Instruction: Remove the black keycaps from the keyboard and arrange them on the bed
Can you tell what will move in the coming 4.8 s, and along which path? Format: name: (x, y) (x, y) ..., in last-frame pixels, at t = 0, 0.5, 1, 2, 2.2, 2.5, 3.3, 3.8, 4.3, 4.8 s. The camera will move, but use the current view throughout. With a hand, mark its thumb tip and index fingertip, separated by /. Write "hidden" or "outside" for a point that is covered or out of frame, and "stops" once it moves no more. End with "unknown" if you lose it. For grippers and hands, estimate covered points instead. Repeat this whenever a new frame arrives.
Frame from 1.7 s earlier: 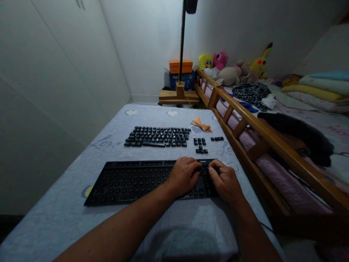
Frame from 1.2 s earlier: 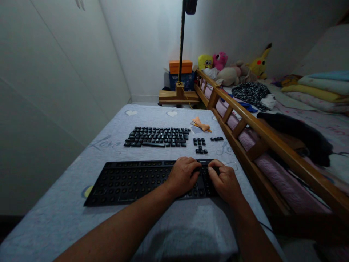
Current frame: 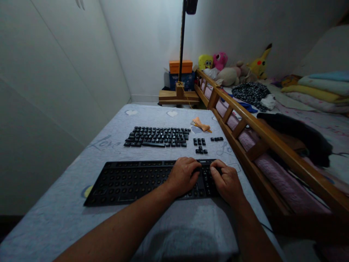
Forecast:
black-handled wire keycap puller: (219, 170) (219, 171) (219, 171) (221, 170) (221, 170) (220, 171) (216, 170) (216, 169) (215, 168) (213, 167)
right hand: (212, 167)/(210, 174) (212, 167)/(210, 173) (212, 167)/(211, 174) (213, 166)/(211, 172) (213, 166)/(211, 172) (211, 166)/(210, 175) (209, 167)/(207, 174) (209, 165)/(208, 173) (207, 168)/(208, 170) (206, 173)/(204, 171)

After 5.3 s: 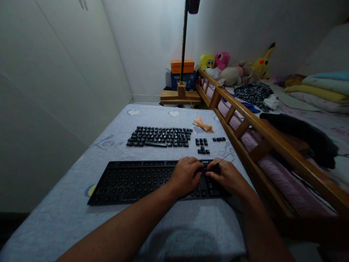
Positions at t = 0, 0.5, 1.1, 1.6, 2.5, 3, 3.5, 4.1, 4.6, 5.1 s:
black-handled wire keycap puller: (216, 168) (215, 165) (213, 163) (213, 162) (212, 160) (214, 160) (216, 165) (216, 164) (220, 163) (213, 165)
black keycap: hidden hidden hidden hidden (208, 170) (206, 169) (203, 169) (203, 165) (198, 164) (202, 163)
left hand: (200, 173)/(204, 169) (200, 173)/(204, 169) (200, 173)/(204, 169) (200, 173)/(204, 169) (199, 173)/(204, 169) (205, 176)/(205, 169) (201, 170)/(202, 168) (202, 170)/(200, 168) (200, 165)/(199, 162) (201, 166)/(201, 161)
right hand: (207, 172)/(207, 170) (207, 170)/(206, 171) (207, 169)/(206, 170) (206, 169)/(205, 170) (205, 167)/(206, 170) (205, 165)/(205, 168) (204, 168)/(204, 168) (207, 162)/(205, 166) (212, 158)/(206, 159) (205, 165)/(201, 162)

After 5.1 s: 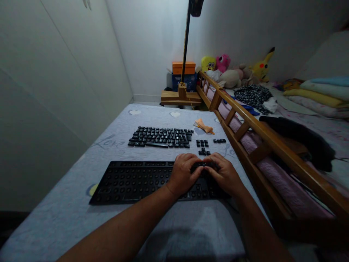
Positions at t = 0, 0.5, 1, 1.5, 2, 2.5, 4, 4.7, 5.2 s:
black-handled wire keycap puller: (214, 166) (226, 145) (221, 145) (220, 144) (221, 143) (221, 144) (229, 175) stops
black keycap: (203, 164) (219, 143) (216, 145) stops
right hand: (207, 166)/(203, 163) (220, 145)/(218, 143) (217, 146)/(215, 144) (217, 146)/(215, 143) (218, 145)/(215, 143) (218, 145)/(215, 142) (220, 170)/(220, 176) (218, 173)/(217, 179) (220, 173)/(219, 179)

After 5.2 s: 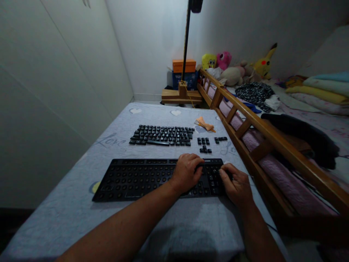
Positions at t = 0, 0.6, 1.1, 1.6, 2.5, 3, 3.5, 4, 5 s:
black-handled wire keycap puller: (230, 175) (227, 169) (225, 167) (224, 167) (224, 166) (223, 163) (222, 160) (224, 159) (220, 162)
black keycap: hidden hidden hidden hidden hidden hidden (217, 169) (215, 167) (207, 166)
right hand: (221, 170)/(221, 176) (219, 165)/(220, 171) (218, 171)/(218, 170) (217, 171)/(216, 168) (216, 170)/(215, 169) (216, 169)/(215, 169) (215, 167)/(214, 168) (215, 164)/(215, 165) (209, 164)/(209, 164)

